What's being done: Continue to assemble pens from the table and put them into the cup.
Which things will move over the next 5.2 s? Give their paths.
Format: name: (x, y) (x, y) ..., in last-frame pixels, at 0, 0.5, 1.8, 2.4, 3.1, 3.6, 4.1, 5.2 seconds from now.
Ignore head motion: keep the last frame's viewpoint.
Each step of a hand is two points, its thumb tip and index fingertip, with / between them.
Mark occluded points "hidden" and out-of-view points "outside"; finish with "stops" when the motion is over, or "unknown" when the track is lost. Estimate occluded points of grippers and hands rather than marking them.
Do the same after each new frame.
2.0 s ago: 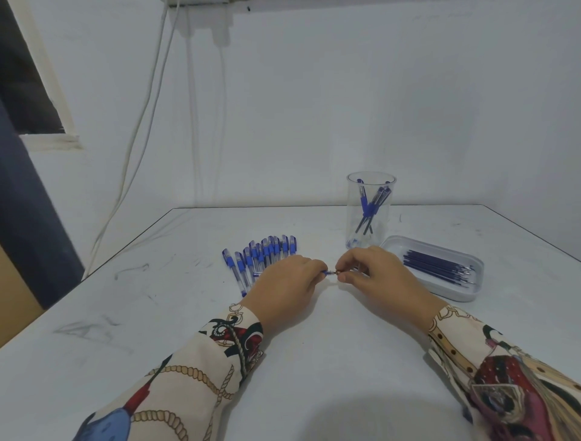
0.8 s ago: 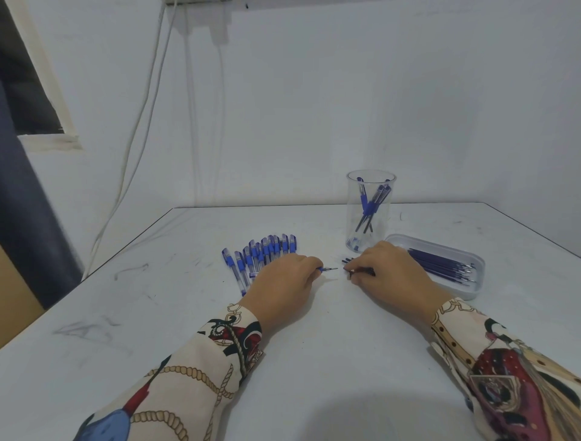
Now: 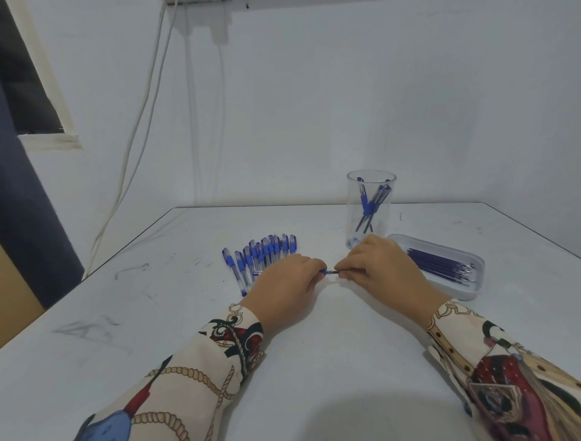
blue gel pen: (320, 271) (305, 263) (307, 264) (310, 266) (310, 264) (313, 262) (314, 262) (324, 269)
dark blue ink refill: (332, 272) (360, 260) (368, 267) (372, 270) (372, 270) hidden hidden hidden
dark blue ink refill: hidden hidden hidden (421, 261) (386, 244) (355, 258) (355, 257) (337, 268)
left hand: (323, 266)/(324, 267) (305, 256)/(309, 254) (307, 257)/(310, 257) (310, 258)/(314, 256) (310, 259)/(315, 256) (312, 258)/(316, 251) (312, 258)/(316, 252) (327, 265)/(329, 260)
right hand: (341, 275)/(337, 271) (378, 249)/(371, 249) (383, 253)/(375, 260) (429, 265)/(426, 264) (388, 239)/(381, 236) (366, 254)/(358, 253) (366, 253)/(358, 252) (343, 263)/(336, 250)

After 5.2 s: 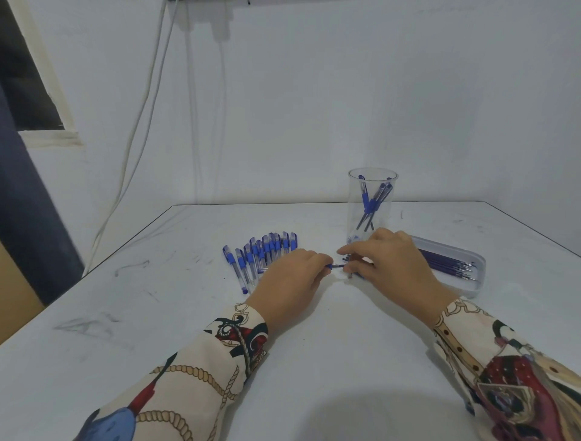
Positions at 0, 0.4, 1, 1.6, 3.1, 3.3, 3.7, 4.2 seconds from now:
blue gel pen: (325, 266) (324, 266) (321, 255) (321, 254) (328, 255) (330, 257) (330, 257) (323, 255)
small metal pen tip: (350, 275) (350, 275) (349, 274) (348, 249) (340, 253) (342, 255) (341, 256) (337, 253)
dark blue ink refill: (338, 266) (338, 265) (331, 252) (334, 251) hidden hidden hidden hidden
left hand: (328, 263)/(330, 258) (325, 262)/(328, 257) (321, 248)/(322, 247) (315, 250)/(319, 246) (326, 254)/(326, 251) (328, 256)/(329, 251) (331, 256)/(329, 252) (321, 253)/(322, 246)
right hand: (344, 261)/(337, 248) (348, 261)/(346, 258) (351, 263)/(343, 259) (351, 245)/(346, 240) (343, 245)/(341, 256) (345, 241)/(344, 261) (343, 248)/(341, 256) (370, 255)/(370, 258)

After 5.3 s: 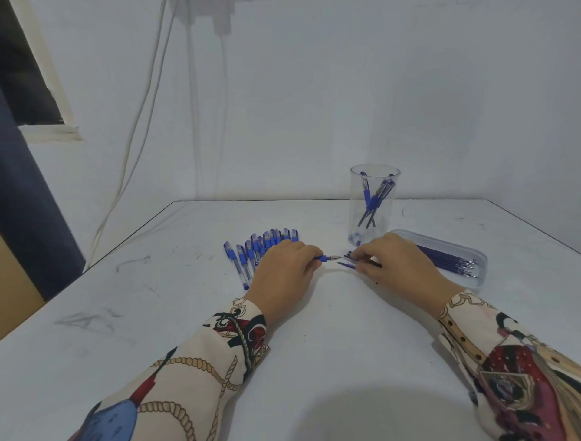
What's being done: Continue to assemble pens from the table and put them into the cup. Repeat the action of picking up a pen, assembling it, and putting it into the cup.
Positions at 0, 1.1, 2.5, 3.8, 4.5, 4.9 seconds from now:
blue gel pen: (320, 258) (327, 257) (376, 193) (371, 202) stops
blue gel pen: (295, 236) (295, 236) (295, 236) (312, 234) (322, 267) (330, 268)
clear and blue pen cap: (350, 265) (337, 258) hidden hidden hidden hidden
clear and blue pen cap: hidden hidden hidden (319, 226) (339, 267) (346, 268)
left hand: (319, 254)/(322, 248) (327, 251)/(326, 257) (370, 209)/(351, 189) (305, 232)/(296, 244) (330, 263)/(333, 259) (339, 267)/(335, 266)
right hand: (357, 258)/(347, 254) (346, 253)/(336, 251) (381, 163)/(375, 166) (358, 243)/(351, 244) (337, 266)/(327, 266) (341, 270)/(332, 267)

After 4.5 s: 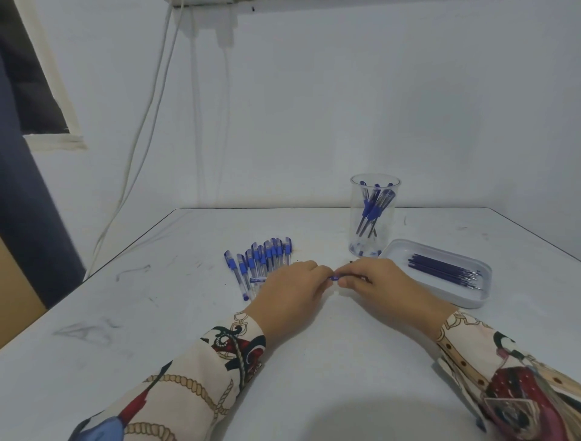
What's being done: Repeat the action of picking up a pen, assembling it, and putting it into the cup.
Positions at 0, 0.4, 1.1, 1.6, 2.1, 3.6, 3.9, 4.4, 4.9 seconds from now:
clear and blue pen cap: (340, 278) (346, 279) (354, 271) (353, 274) hidden hidden (356, 278) stops
small metal pen tip: hidden hidden (322, 272) (323, 272) (340, 277) (339, 273) (346, 269) (350, 285) (351, 285)
left hand: (331, 274)/(334, 270) (339, 278)/(336, 276) (325, 272)/(322, 264) (322, 268)/(326, 257) (330, 276)/(331, 271) (329, 271)/(323, 273) (327, 269)/(321, 269) (318, 265)/(315, 264) (319, 266)/(316, 265)
right hand: (338, 277)/(327, 277) (342, 281)/(332, 278) (362, 275)/(360, 272) (355, 277)/(356, 274) (340, 273)/(334, 274) (340, 266)/(336, 269) (349, 267)/(344, 262) (351, 277)/(343, 278) (346, 279)/(341, 263)

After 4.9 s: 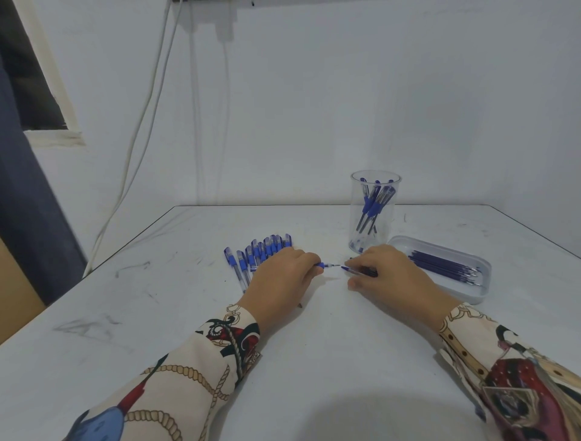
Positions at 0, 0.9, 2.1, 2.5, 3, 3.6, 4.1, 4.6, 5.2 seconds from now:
blue gel pen: (320, 265) (311, 263) (304, 263) (305, 262) (311, 264) (312, 265) (312, 265) (312, 264) (317, 263)
blue ink refill: (333, 265) (345, 263) (359, 274) stops
dark blue ink refill: hidden hidden hidden hidden hidden (427, 270) (425, 260) (412, 249) (358, 260)
left hand: (320, 263)/(316, 262) (313, 261)/(312, 258) (305, 256)/(302, 258) (307, 257)/(304, 259) (314, 259)/(311, 261) (315, 262)/(314, 261) (314, 262)/(314, 260) (316, 261)/(315, 257) (316, 263)/(323, 254)
right hand: (347, 275)/(342, 260) (367, 257)/(361, 258) (385, 268)/(384, 274) (391, 261)/(390, 270) (436, 271)/(434, 272) (424, 268)/(437, 272) (421, 265)/(425, 269) (413, 243)/(413, 245) (369, 264)/(360, 262)

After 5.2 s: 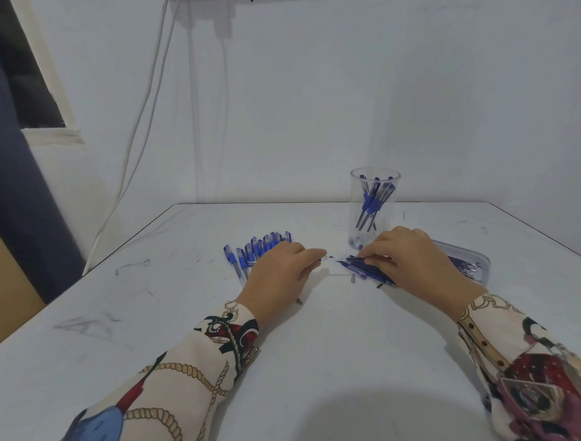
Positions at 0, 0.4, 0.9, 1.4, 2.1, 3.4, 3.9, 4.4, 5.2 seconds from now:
blue gel pen: (317, 260) (319, 261) (322, 261) (324, 262) (327, 261) (324, 260) (327, 259) stops
small metal pen tip: (353, 279) (353, 279) (353, 279) (353, 279) (353, 279) (345, 258) (340, 259) stops
dark blue ink refill: (358, 257) (358, 257) (357, 257) (338, 262) (341, 261) (336, 260) hidden hidden hidden
left hand: (315, 260)/(323, 251) (318, 261)/(326, 251) (319, 261)/(325, 252) (327, 262)/(325, 256) (331, 260)/(327, 257) (324, 260)/(323, 258) (328, 260)/(325, 256) stops
right hand: (369, 261)/(359, 259) (371, 258)/(362, 257) (370, 256)/(360, 255) (348, 265)/(340, 237) (353, 265)/(355, 263) (345, 258)/(346, 255) (341, 256)/(339, 256) (340, 258)/(338, 256) (337, 254)/(338, 265)

